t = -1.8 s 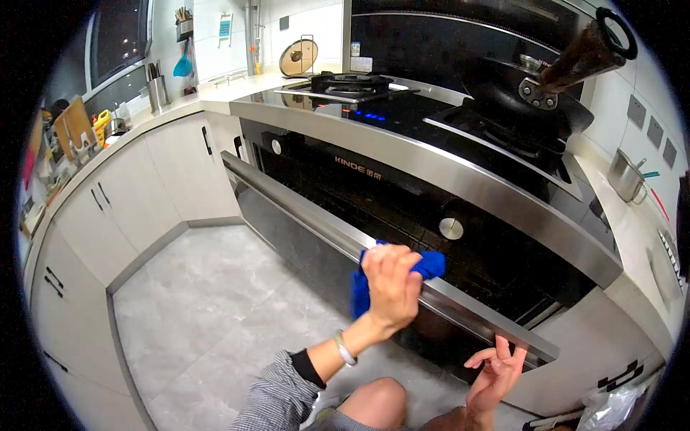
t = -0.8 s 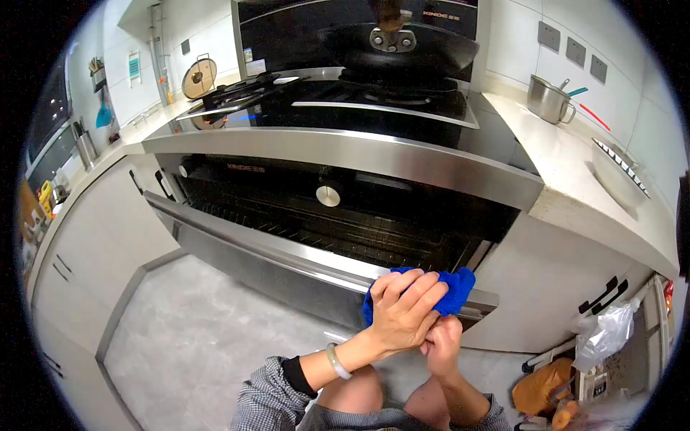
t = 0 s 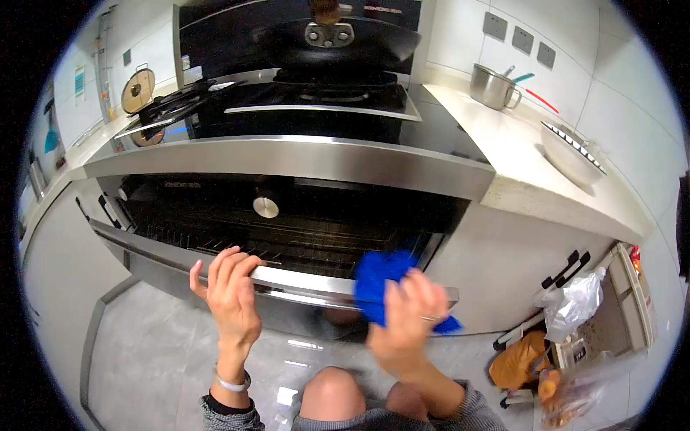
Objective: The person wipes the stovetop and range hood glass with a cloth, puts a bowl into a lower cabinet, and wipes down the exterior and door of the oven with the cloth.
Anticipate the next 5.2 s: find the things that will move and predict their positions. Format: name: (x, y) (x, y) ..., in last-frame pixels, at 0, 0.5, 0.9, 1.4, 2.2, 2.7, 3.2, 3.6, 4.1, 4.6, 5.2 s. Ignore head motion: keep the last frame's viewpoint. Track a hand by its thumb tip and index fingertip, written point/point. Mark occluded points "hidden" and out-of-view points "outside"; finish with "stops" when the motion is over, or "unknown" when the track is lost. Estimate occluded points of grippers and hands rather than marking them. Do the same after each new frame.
blue cleaning cloth: (388, 287) (362, 338) (374, 312) (382, 302) (292, 292) (273, 290) (208, 289) (208, 291) (259, 307) (363, 332) (382, 339)
black glass oven door with steel handle: (275, 302) (283, 298) (283, 298) (287, 298) (261, 314) (224, 311) (221, 314) (224, 320) (256, 321) (277, 318) (299, 325)
left hand: (245, 276)/(257, 264) (346, 378)/(332, 363) (382, 328)/(385, 292) (394, 312)/(420, 291) (284, 297)/(293, 274) (285, 295)/(281, 280) (223, 289)/(199, 282) (224, 292)/(208, 286) (279, 309)/(266, 305) (382, 335)/(379, 333) (391, 345)/(402, 340)
right hand: (386, 316)/(397, 285) (372, 354)/(367, 327) (459, 308)/(460, 292) (459, 295)/(440, 290) (463, 300)/(442, 294) (459, 304)/(439, 293) (455, 304)/(437, 291) (456, 307)/(441, 293) (462, 311)/(442, 292) (473, 325)/(440, 299) (481, 333)/(443, 303)

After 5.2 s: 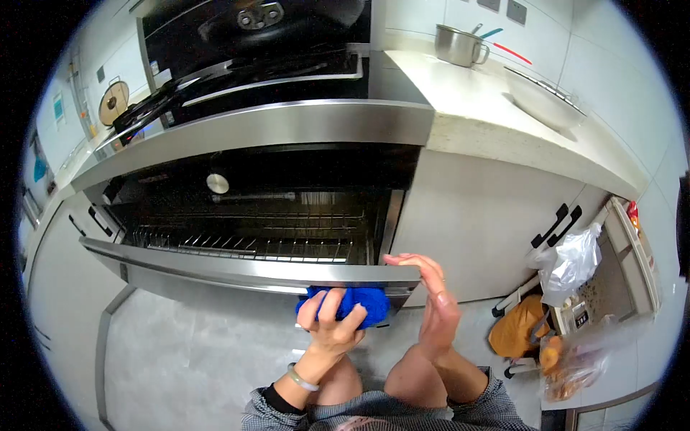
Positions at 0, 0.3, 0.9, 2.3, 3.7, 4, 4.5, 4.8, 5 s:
blue cleaning cloth: (347, 306) (347, 310) (381, 306) (247, 298) (173, 287) (137, 277) (130, 271) (186, 287) (144, 274)
black glass oven door with steel handle: (243, 289) (243, 289) (247, 293) (218, 297) (217, 302) (193, 293) (167, 289) stops
left hand: (360, 313)/(366, 306) (355, 319)/(361, 311) (380, 322)/(390, 309) (249, 299)/(236, 295) (181, 284)/(163, 277) (137, 274)/(122, 269) (135, 273)/(119, 266) (191, 291)/(182, 280) (150, 276)/(141, 267)
right hand: (442, 293)/(401, 262) (444, 294)/(400, 265) (440, 300)/(402, 266) (427, 309)/(404, 257) (424, 304)/(411, 262) (425, 299)/(424, 258) (246, 297)/(265, 251) (206, 277)/(224, 248) (209, 274)/(226, 249)

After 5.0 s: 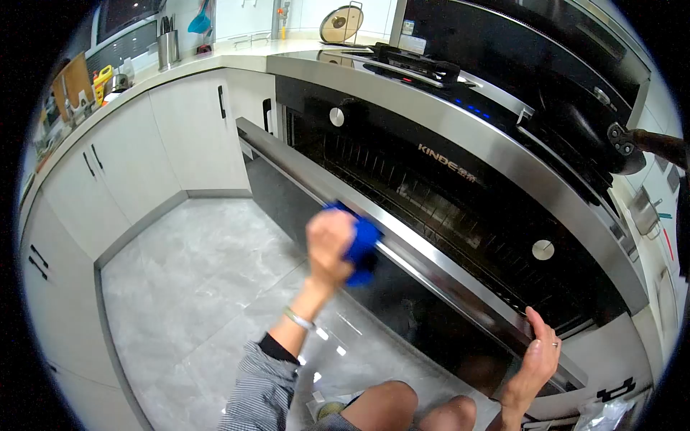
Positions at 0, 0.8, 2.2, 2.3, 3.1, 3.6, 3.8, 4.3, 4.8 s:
blue cleaning cloth: (357, 242) (249, 145) (243, 156) (268, 179) (280, 193) (359, 254) (309, 214) (330, 234) (379, 273)
black glass oven door with steel handle: (377, 275) (335, 232) (328, 243) (326, 243) (334, 246) (342, 250) (349, 258) (357, 270) (367, 273)
left hand: (359, 248)/(365, 235) (254, 150)/(242, 144) (246, 168)/(243, 146) (264, 187)/(263, 160) (276, 197)/(274, 171) (342, 260)/(350, 232) (311, 227)/(309, 197) (334, 251)/(327, 216) (367, 276)/(364, 244)
right hand: (540, 338)/(531, 313) (512, 328)/(527, 310) (508, 340)/(529, 324) (506, 338)/(527, 324) (501, 344)/(526, 326) (501, 345)/(526, 328) (503, 347)/(527, 330) (504, 352)/(525, 338) (502, 351)/(527, 336)

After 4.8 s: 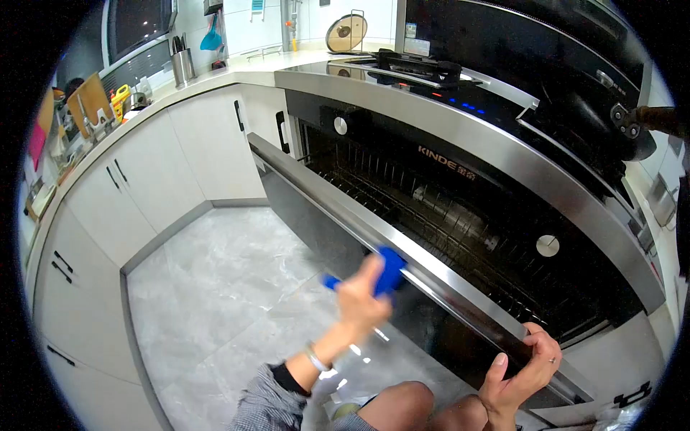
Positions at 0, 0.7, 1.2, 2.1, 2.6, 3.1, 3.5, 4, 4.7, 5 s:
blue cleaning cloth: (384, 275) (372, 268) (408, 300) (358, 258) (366, 256) (358, 252) (354, 249) (364, 260) (308, 205) (446, 328)
black glass oven door with steel handle: (372, 275) (392, 291) (398, 292) (388, 287) (375, 276) (378, 281) (361, 268) (350, 260) (340, 246) (364, 265)
left hand: (372, 278)/(368, 246) (379, 284)/(379, 259) (422, 322)/(423, 298) (356, 269)/(355, 242) (368, 272)/(370, 249) (366, 269)/(365, 244) (350, 258)/(349, 234) (361, 264)/(353, 235) (312, 207)/(300, 195) (475, 348)/(475, 331)
right hand: (502, 355)/(530, 340) (506, 358)/(530, 344) (509, 358)/(530, 343) (515, 361)/(529, 349) (511, 364)/(529, 351) (508, 365)/(529, 353) (507, 364)/(527, 347) (507, 360)/(527, 348) (494, 351)/(526, 334) (503, 355)/(525, 344)

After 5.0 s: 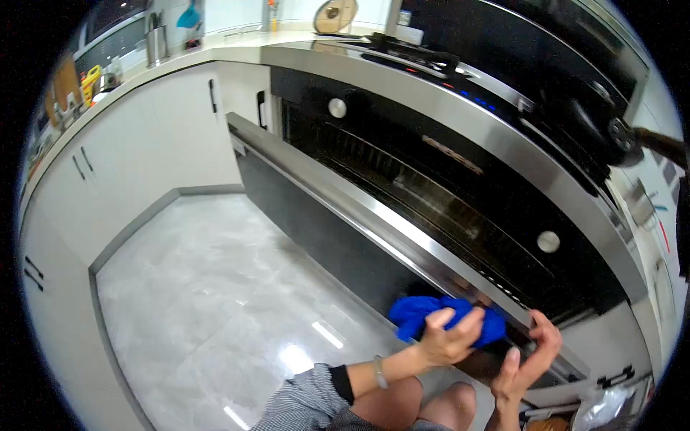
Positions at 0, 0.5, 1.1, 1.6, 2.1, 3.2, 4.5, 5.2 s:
blue cleaning cloth: (447, 321) (530, 388) (474, 328) (471, 329) (463, 330) (512, 372) (450, 323) (361, 229)
black glass oven door with steel handle: (367, 261) (415, 295) (424, 292) (420, 285) (421, 287) (458, 319) (403, 280) (356, 229)
left hand: (476, 339)/(477, 323) (508, 419)/(522, 396) (479, 272)/(475, 271) (475, 281)/(476, 268) (472, 288)/(476, 272) (477, 295)/(469, 276) (455, 329)/(476, 329) (376, 236)/(369, 210)
right hand: (515, 346)/(531, 334) (515, 405)/(537, 385) (450, 316)/(456, 304) (448, 320)/(456, 306) (443, 320)/(451, 303) (508, 366)/(522, 360) (558, 328)/(555, 308) (539, 306)/(538, 296)

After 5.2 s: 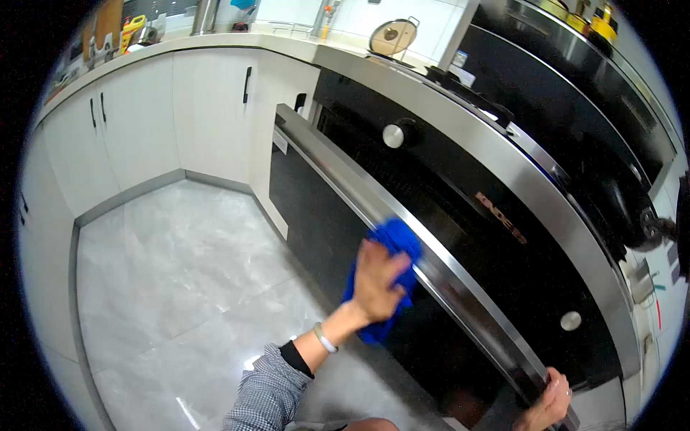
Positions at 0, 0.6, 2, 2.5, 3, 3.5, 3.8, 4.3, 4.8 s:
blue cleaning cloth: (386, 275) (301, 226) (351, 265) (486, 405) (480, 427) (458, 408) (466, 396) (282, 191) (411, 321)
black glass oven door with steel handle: (383, 275) (370, 263) (393, 284) (418, 318) (420, 321) (410, 313) (399, 298) (396, 281) (412, 263)
left hand: (399, 285)/(400, 257) (304, 223)/(289, 207) (371, 272)/(344, 249) (513, 421)/(528, 413) outside (478, 419)/(483, 410) (471, 410)/(478, 389) (278, 175)/(273, 165) (429, 342)/(427, 319)
right hand: (553, 380)/(550, 369) (547, 376)/(548, 365) (547, 380)/(550, 366) (557, 385)/(551, 361) (555, 385)/(553, 360) (551, 384)/(553, 359) (552, 380)/(552, 359) (538, 375)/(551, 354) (468, 389)/(479, 367)

